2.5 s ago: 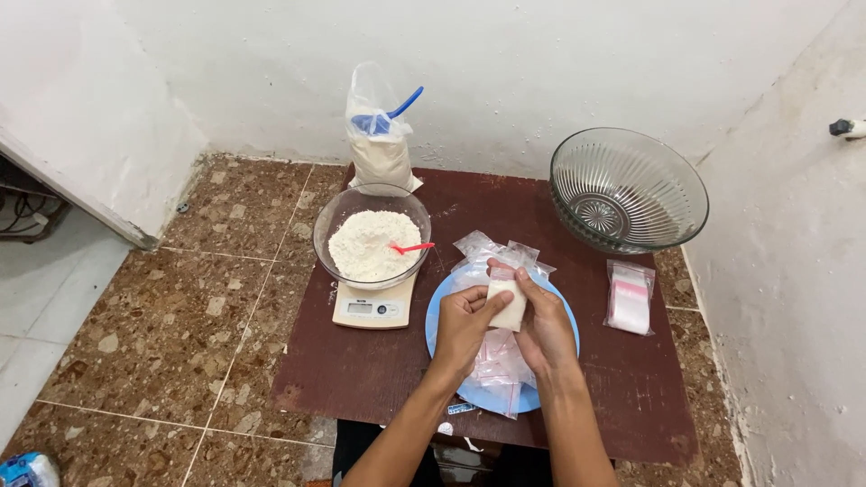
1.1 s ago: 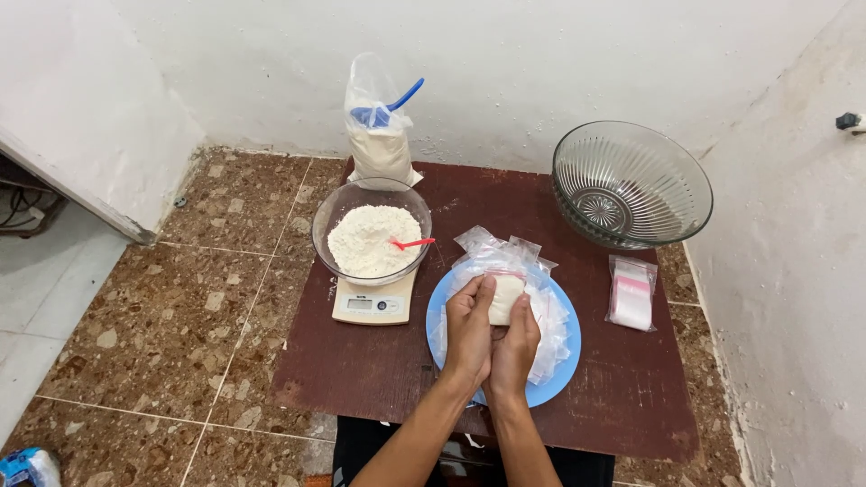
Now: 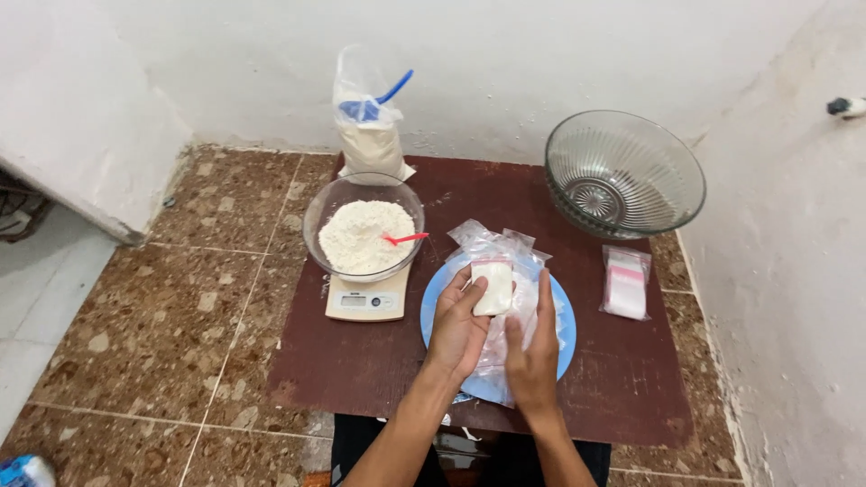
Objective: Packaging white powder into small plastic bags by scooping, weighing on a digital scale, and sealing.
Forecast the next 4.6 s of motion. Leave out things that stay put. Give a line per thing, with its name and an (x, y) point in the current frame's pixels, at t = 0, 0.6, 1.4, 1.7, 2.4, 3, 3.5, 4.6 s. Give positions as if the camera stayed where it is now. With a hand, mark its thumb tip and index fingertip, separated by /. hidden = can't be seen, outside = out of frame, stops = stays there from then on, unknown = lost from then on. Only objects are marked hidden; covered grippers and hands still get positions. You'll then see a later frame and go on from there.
small zip bag of white powder: (491, 285) (523, 306) (582, 264) (666, 165) (599, 166) (604, 176) stops
left hand: (485, 279)/(477, 260) (535, 296)/(535, 282) (498, 305)/(502, 298) (401, 328)/(408, 320) (396, 327)/(406, 327) (398, 324)/(407, 320) (435, 324)/(436, 309) (459, 277)/(466, 275)
right hand: (513, 315)/(545, 276) (544, 281)/(528, 271) (599, 257)/(580, 243) (670, 153)/(664, 157) (608, 161)/(612, 165) (620, 141)/(628, 134) (520, 287)/(516, 271) (461, 316)/(464, 315)

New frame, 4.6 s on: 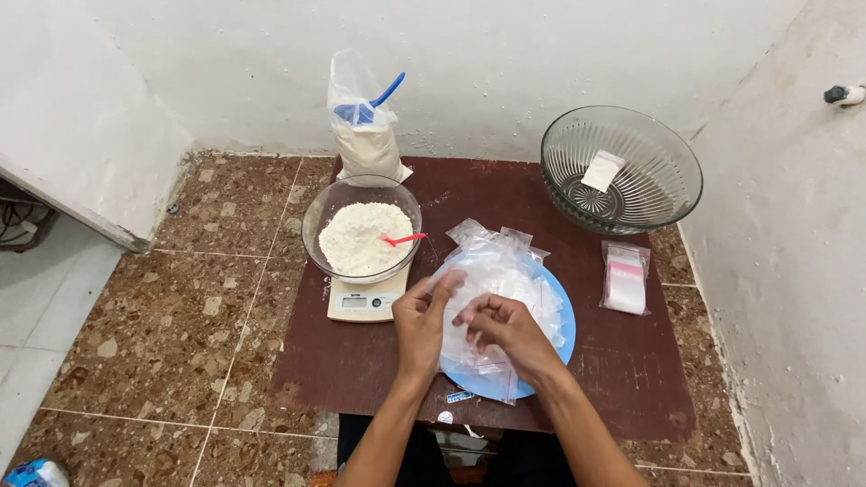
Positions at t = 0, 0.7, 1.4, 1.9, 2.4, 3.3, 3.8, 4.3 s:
small clear zip bag: (449, 294) (459, 278) (453, 289) (455, 285) (458, 286) (416, 280) (406, 277) (415, 274)
left hand: (455, 275)/(463, 274) (456, 280)/(442, 253) (450, 287)/(456, 284) (454, 282)/(457, 286) (458, 285)/(462, 293) (435, 287)/(419, 264) (421, 285)/(403, 259) (421, 288)/(410, 277)
right hand: (459, 314)/(462, 313) (477, 282)/(471, 278) (459, 296)/(462, 294) (463, 283)/(463, 281) (471, 282)/(462, 278) (430, 275)/(417, 281) (421, 284)/(415, 284) (432, 273)/(428, 274)

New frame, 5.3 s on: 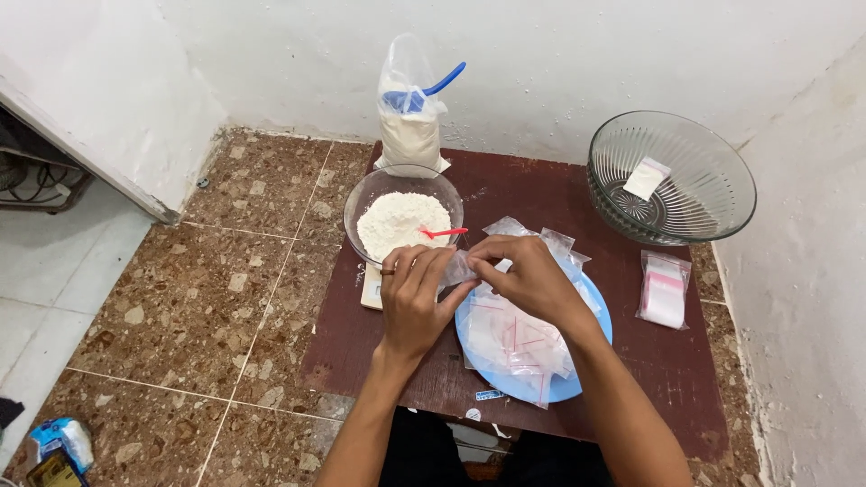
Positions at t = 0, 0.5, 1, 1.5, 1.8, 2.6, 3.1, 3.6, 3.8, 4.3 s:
small clear zip bag: (457, 268) (414, 250) (376, 231) (365, 227) (378, 217) (388, 222) (376, 218) (373, 219) (383, 220) (385, 222)
small red plastic spoon: (442, 233) (442, 233) (425, 233) (417, 228) (435, 199) (408, 204) (430, 236) (420, 235) (432, 224) (434, 218)
left hand: (474, 280)/(454, 250) (432, 254)/(407, 233) (393, 233)/(371, 218) (379, 230)/(359, 212) (398, 220)/(378, 196) (410, 223)/(390, 202) (392, 221)/(373, 207) (387, 221)/(368, 207) (397, 226)/(377, 209) (399, 230)/(379, 209)
right hand: (473, 263)/(464, 270) (460, 231)/(455, 219) (441, 231)/(442, 230) (429, 228)/(426, 223) (452, 201)/(447, 193) (423, 191)/(422, 199) (448, 230)/(446, 227) (435, 233)/(429, 230) (445, 218)/(440, 214) (449, 216)/(446, 209)

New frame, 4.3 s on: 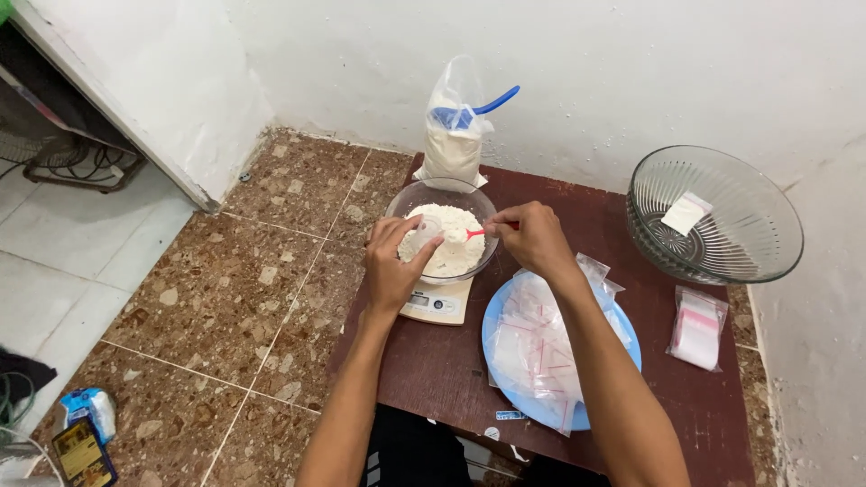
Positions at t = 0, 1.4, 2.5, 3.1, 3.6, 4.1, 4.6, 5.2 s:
small clear zip bag: (426, 233) (435, 230) (536, 279) (584, 299) (577, 308) (577, 308) (590, 310) (575, 299)
small red plastic spoon: (475, 233) (484, 257) stops
left hand: (439, 242)/(421, 220) (452, 237)/(431, 214) (525, 268)/(527, 263) (570, 292)/(571, 292) (558, 290)/(560, 294) (572, 294)/(573, 298) (583, 310)/(583, 300) (586, 319)/(576, 301)
right hand: (490, 232)/(487, 226) (467, 232)/(467, 211) (561, 264)/(560, 265) (605, 299)/(605, 299) (605, 300)/(600, 303) (592, 307)/(592, 305) (603, 311)/(606, 310) (599, 310)/(595, 304)

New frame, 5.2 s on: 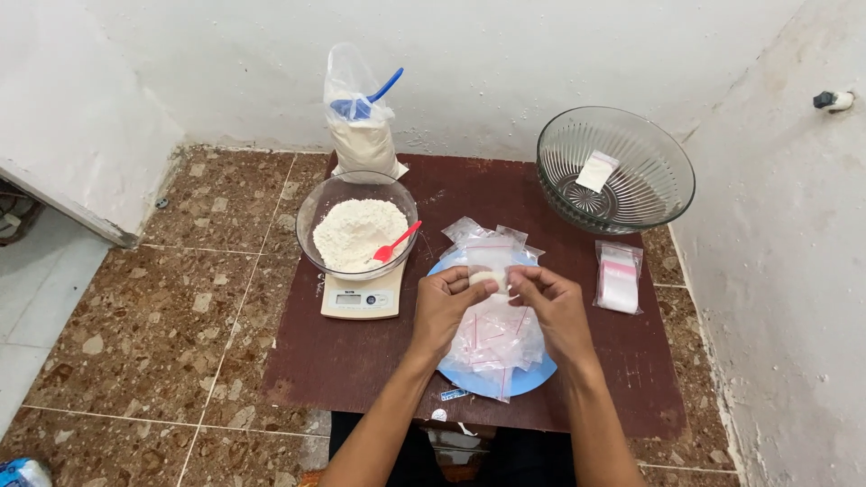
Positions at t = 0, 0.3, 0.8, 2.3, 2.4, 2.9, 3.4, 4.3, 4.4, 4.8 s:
left hand: (500, 287)/(491, 271) (495, 283)/(487, 271) (497, 293)/(485, 270) (482, 272)/(472, 260) (480, 271)/(472, 259) (495, 286)/(487, 273) (501, 289)/(494, 271) (505, 278)/(491, 267) (505, 274)/(493, 267) (500, 265)/(497, 265)
right hand: (509, 276)/(508, 270) (497, 287)/(502, 279) (502, 287)/(507, 275) (495, 300)/(498, 300) (495, 300)/(498, 301) (493, 302)/(496, 301) (496, 302)/(499, 301) (488, 307)/(489, 308) (488, 306)/(490, 307) (495, 304)/(496, 306)

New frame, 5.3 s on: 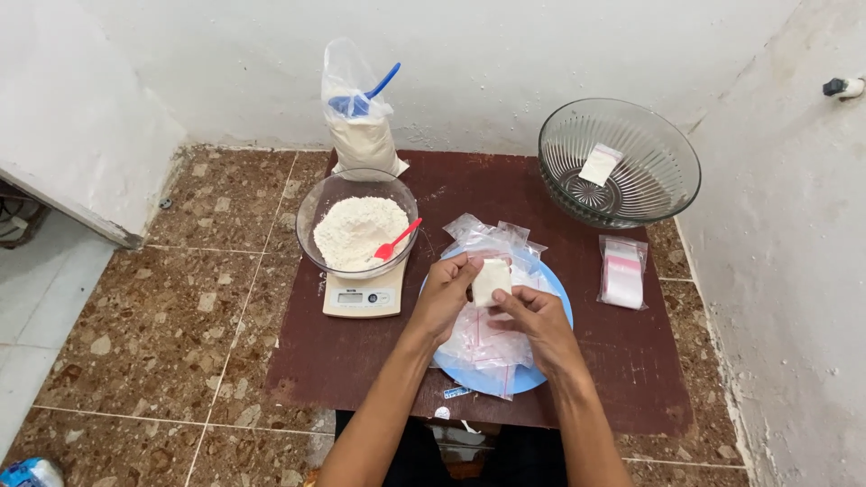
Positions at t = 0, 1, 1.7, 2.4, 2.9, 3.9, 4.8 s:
small clear zip bag: (491, 280) (490, 283) (494, 289) (493, 288) (489, 283) (486, 277) (475, 270)
left hand: (488, 254)/(497, 264) (472, 269)/(482, 264) (485, 275)/(494, 269) (485, 273)/(495, 267) (476, 267)/(485, 265) (471, 260)/(484, 255) (458, 250)/(485, 246)
right hand: (491, 293)/(490, 300) (484, 303)/(481, 318) (509, 267)/(493, 268) (489, 284)/(493, 268) (482, 298)/(499, 264) (498, 297)/(500, 281) (460, 330)/(477, 282)

